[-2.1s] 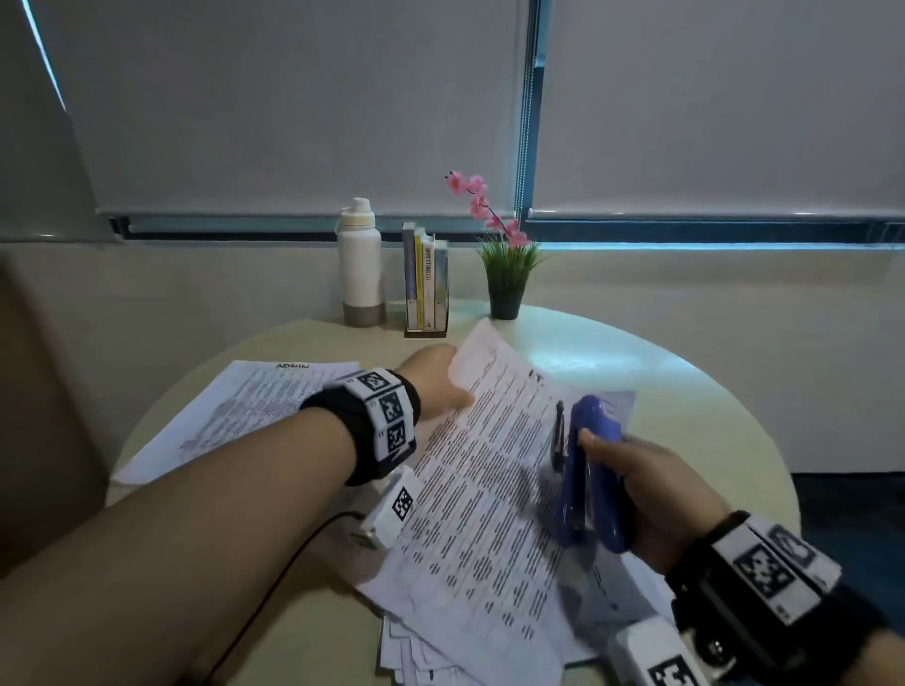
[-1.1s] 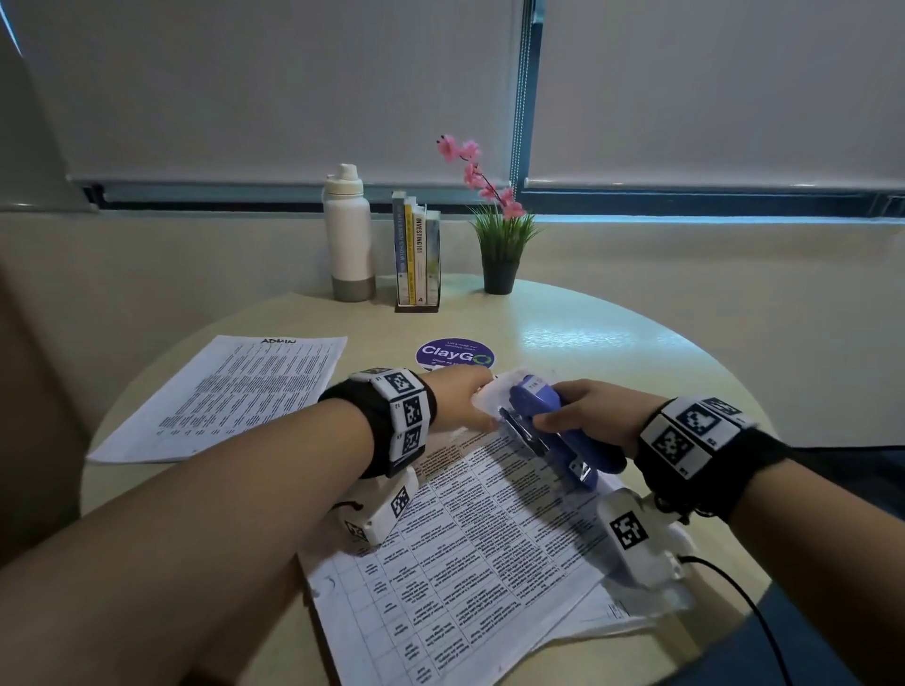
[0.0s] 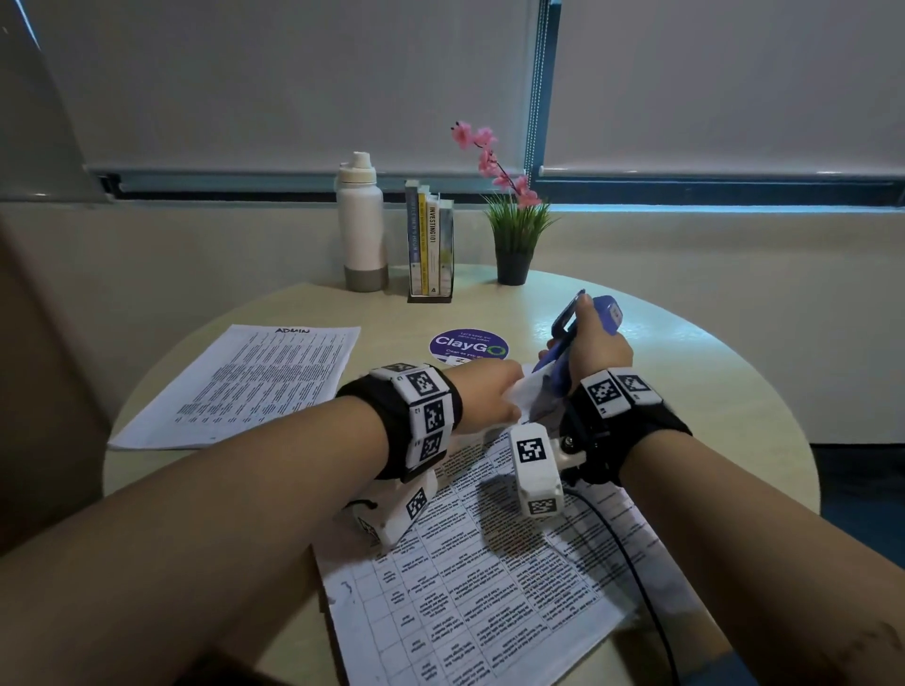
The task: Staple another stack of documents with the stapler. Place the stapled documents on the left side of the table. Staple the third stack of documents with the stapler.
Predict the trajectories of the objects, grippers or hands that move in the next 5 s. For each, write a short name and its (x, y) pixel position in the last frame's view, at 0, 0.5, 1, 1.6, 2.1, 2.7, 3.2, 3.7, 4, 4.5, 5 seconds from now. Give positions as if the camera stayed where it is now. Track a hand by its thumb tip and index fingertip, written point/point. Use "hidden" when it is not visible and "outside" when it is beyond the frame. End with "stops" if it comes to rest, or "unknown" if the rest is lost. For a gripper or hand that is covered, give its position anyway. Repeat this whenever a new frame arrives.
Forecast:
blue stapler: (575, 339) (568, 338) (647, 403) (636, 395) (630, 464) (602, 455) (511, 429) (488, 419) (473, 404) (492, 361) (559, 432)
document set headed I.T.: (474, 559) (469, 564) (490, 445) (507, 342) (251, 381) (242, 382) stops
left hand: (520, 406)/(515, 391) (520, 406)/(519, 396) (453, 341)/(454, 325) (404, 368)/(409, 345) (160, 402)/(157, 381) (414, 438)/(405, 376) (463, 512)/(428, 446) (464, 512)/(440, 437) (464, 511)/(440, 433) (460, 507)/(443, 431) (520, 505)/(494, 419)
right hand: (583, 291)/(566, 331) (568, 295)/(556, 335) (627, 333)/(604, 379) (626, 338)/(589, 383) (590, 422)/(582, 458) (564, 456)/(566, 440) (479, 401)/(507, 408) (472, 404)/(480, 402) (467, 405)/(471, 394) (469, 341)/(490, 360) (538, 412)/(548, 387)

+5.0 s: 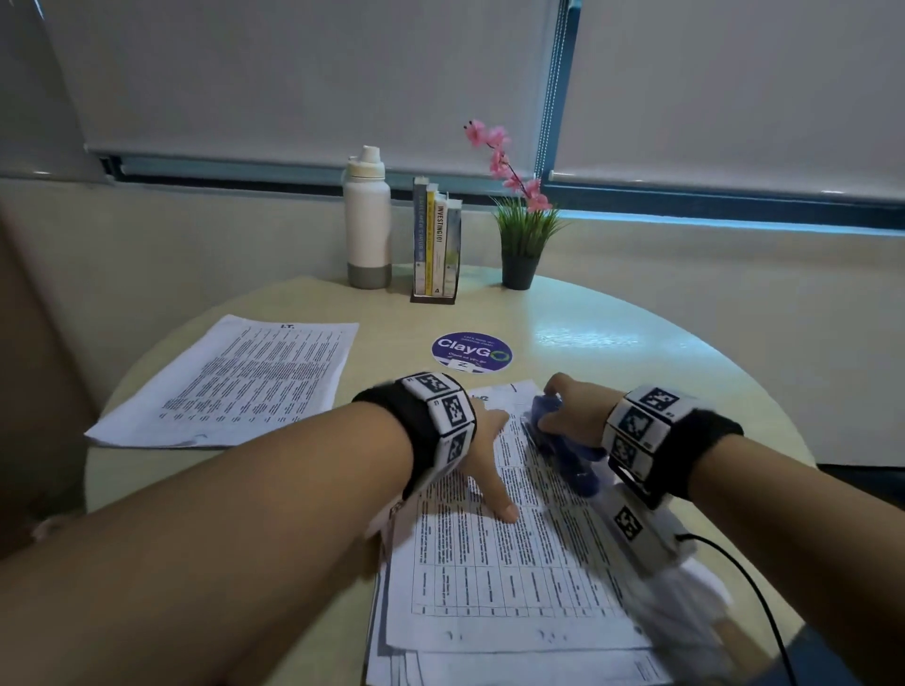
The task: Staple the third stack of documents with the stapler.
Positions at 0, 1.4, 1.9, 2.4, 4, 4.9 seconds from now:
blue stapler: (563, 444) (582, 369) (576, 396) hidden hidden (624, 457)
document set headed HR: (512, 523) (512, 523) (512, 523) (512, 523) (512, 523) (503, 480)
left hand: (523, 520)/(498, 427) (554, 383)/(537, 364) (541, 400)/(538, 399) unknown
right hand: (542, 422)/(553, 397) (561, 361)/(570, 309) (552, 410)/(550, 345) unknown

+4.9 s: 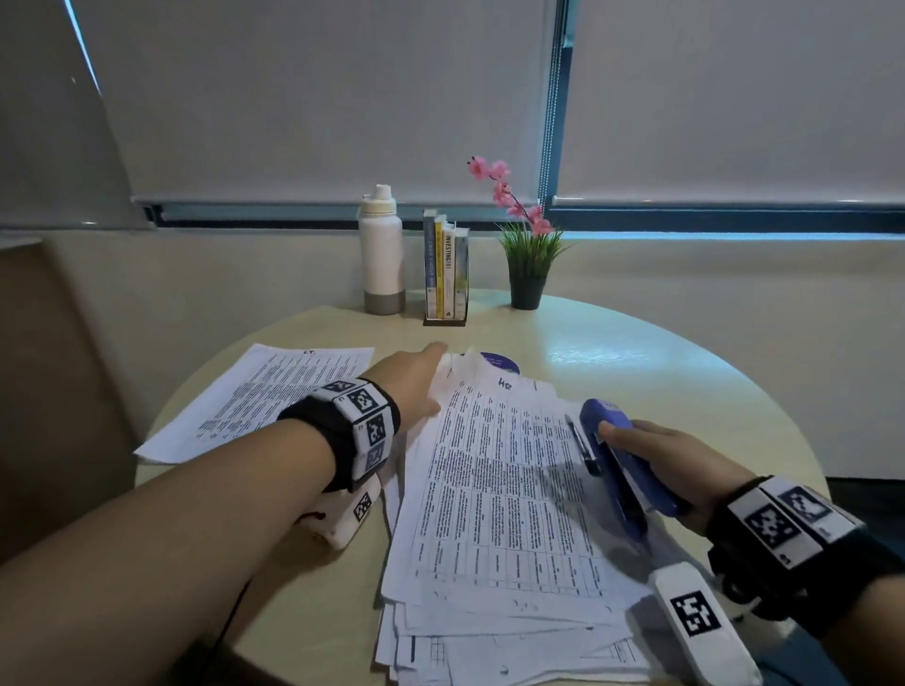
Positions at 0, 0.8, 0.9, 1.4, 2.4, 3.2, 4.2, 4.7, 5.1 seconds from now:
blue stapler: (622, 464) (618, 459) (618, 460) (642, 404) (655, 317) (667, 315) (642, 313) (626, 336) (645, 311)
document set headed HR: (502, 484) (490, 510) (490, 510) (524, 404) (550, 330) (541, 345) (535, 331) stops
left hand: (438, 403)/(442, 350) (465, 400)/(466, 401) (466, 404)/(468, 404) (480, 322)/(491, 304) (496, 275)/(482, 244) (458, 228)/(470, 245) (459, 252)/(456, 212) (456, 271)/(461, 263) (453, 269)/(454, 249)
right hand: (597, 432)/(592, 444) (594, 425)/(594, 443) (594, 426)/(593, 443) (617, 377)/(612, 372) (635, 330)/(647, 277) (644, 318)/(659, 269) (620, 316)/(629, 268) (593, 336)/(614, 293) (621, 315)/(629, 268)

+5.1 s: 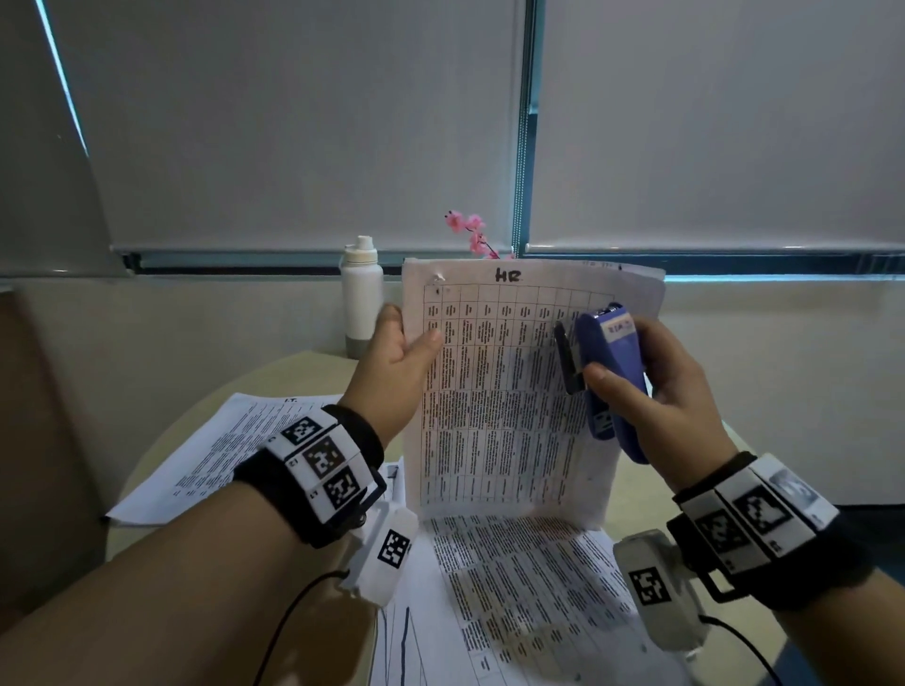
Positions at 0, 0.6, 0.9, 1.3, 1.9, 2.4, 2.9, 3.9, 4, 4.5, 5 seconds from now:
blue stapler: (609, 368) (645, 270) (645, 279) (672, 304) (679, 294) (601, 231) (544, 407) (558, 403) (559, 404) (592, 399) (574, 486)
document set headed HR: (515, 389) (516, 389) (504, 383) (510, 390) (516, 390) (479, 394) (464, 532) (458, 628) (458, 629) (458, 603) (482, 454)
left hand: (435, 327)/(435, 308) (431, 273)/(448, 256) (419, 274)/(440, 258) (432, 279)/(435, 248) (438, 300)/(452, 305) (504, 244)/(507, 257) (482, 396)/(479, 411) (507, 456)/(494, 470) (509, 457)/(495, 468) (482, 459)/(478, 454) (424, 379)/(421, 371)
right hand: (589, 372)/(594, 328) (613, 288)/(648, 246) (617, 289)/(644, 250) (636, 280)/(674, 263) (652, 262)/(679, 248) (591, 181)/(569, 194) (518, 381)/(520, 387) (550, 374)/(546, 395) (552, 367)/(545, 395) (604, 354)/(584, 375) (552, 429)/(536, 463)

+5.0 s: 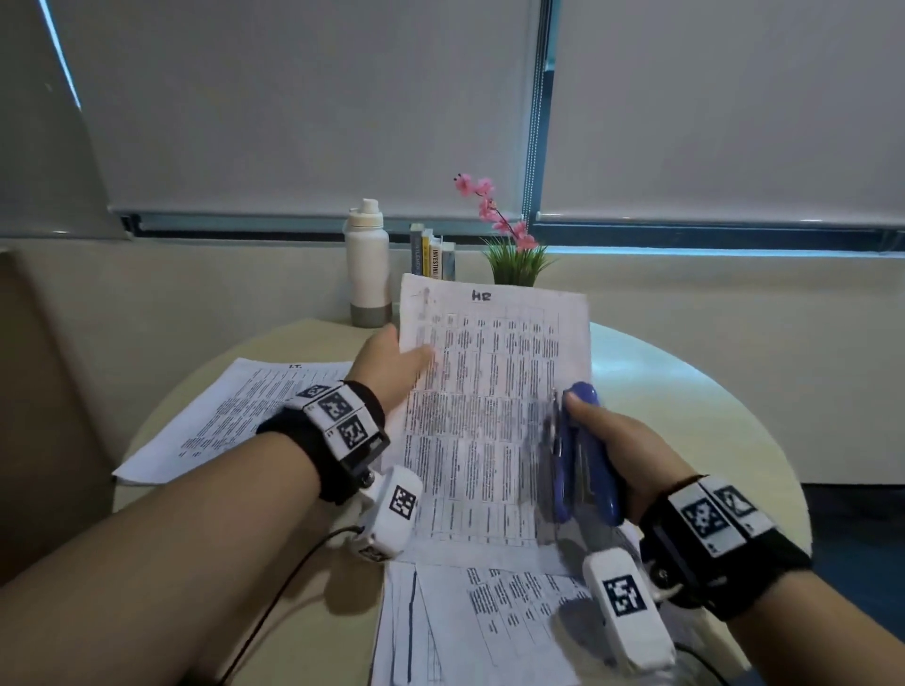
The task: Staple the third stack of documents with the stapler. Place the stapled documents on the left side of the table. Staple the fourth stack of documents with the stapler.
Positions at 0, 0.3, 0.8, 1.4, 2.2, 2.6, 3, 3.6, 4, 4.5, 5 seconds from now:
blue stapler: (584, 455) (599, 462) (603, 495) (529, 463) (483, 463) (479, 457) (538, 441) (540, 460) (539, 460) (540, 462) (518, 420)
document set headed HR: (491, 421) (470, 380) (268, 406) (253, 415) stops
left hand: (432, 344)/(429, 337) (376, 411)/(380, 391) (185, 429)/(177, 418) (460, 521)/(418, 474) (461, 535)/(413, 488) (460, 541)/(427, 488) (462, 533)/(414, 490) (503, 565)/(500, 473) (504, 565)/(499, 472) (503, 559)/(499, 473) (503, 561)/(506, 468)
right hand: (563, 397)/(546, 432) (575, 401)/(565, 452) (575, 444)/(602, 515) (495, 451)/(507, 443) (454, 427)/(469, 439) (453, 441)/(465, 430) (500, 415)/(529, 425) (517, 429)/(516, 412) (520, 427)/(527, 414) (525, 439)/(530, 421) (504, 395)/(512, 382)

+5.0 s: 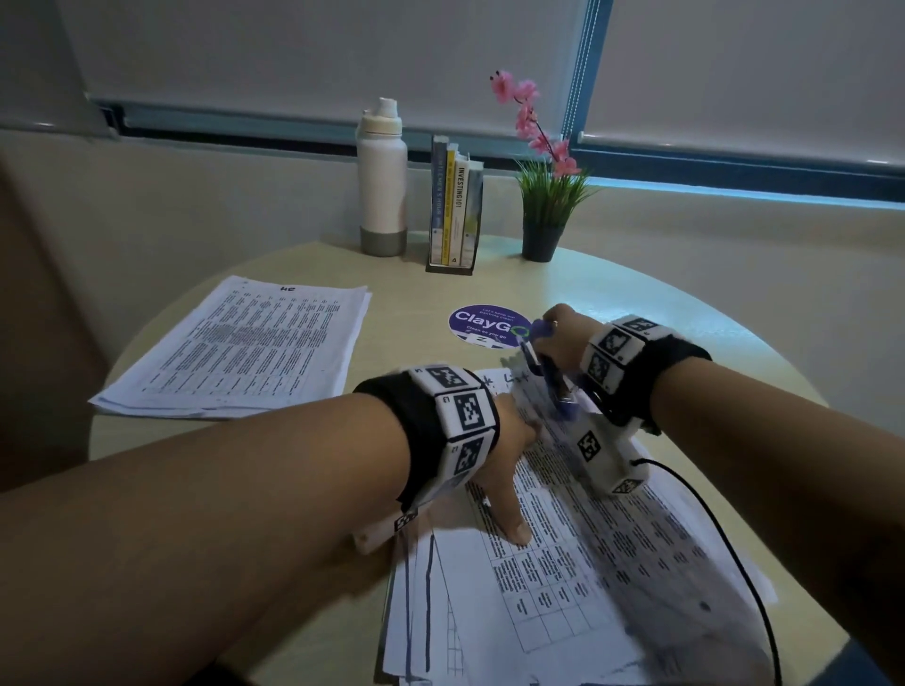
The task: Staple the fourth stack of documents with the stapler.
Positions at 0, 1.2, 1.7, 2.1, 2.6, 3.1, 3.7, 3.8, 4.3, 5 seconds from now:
blue stapler: (549, 371) hidden hidden hidden hidden hidden (644, 472) (645, 470) (646, 459) (640, 459)

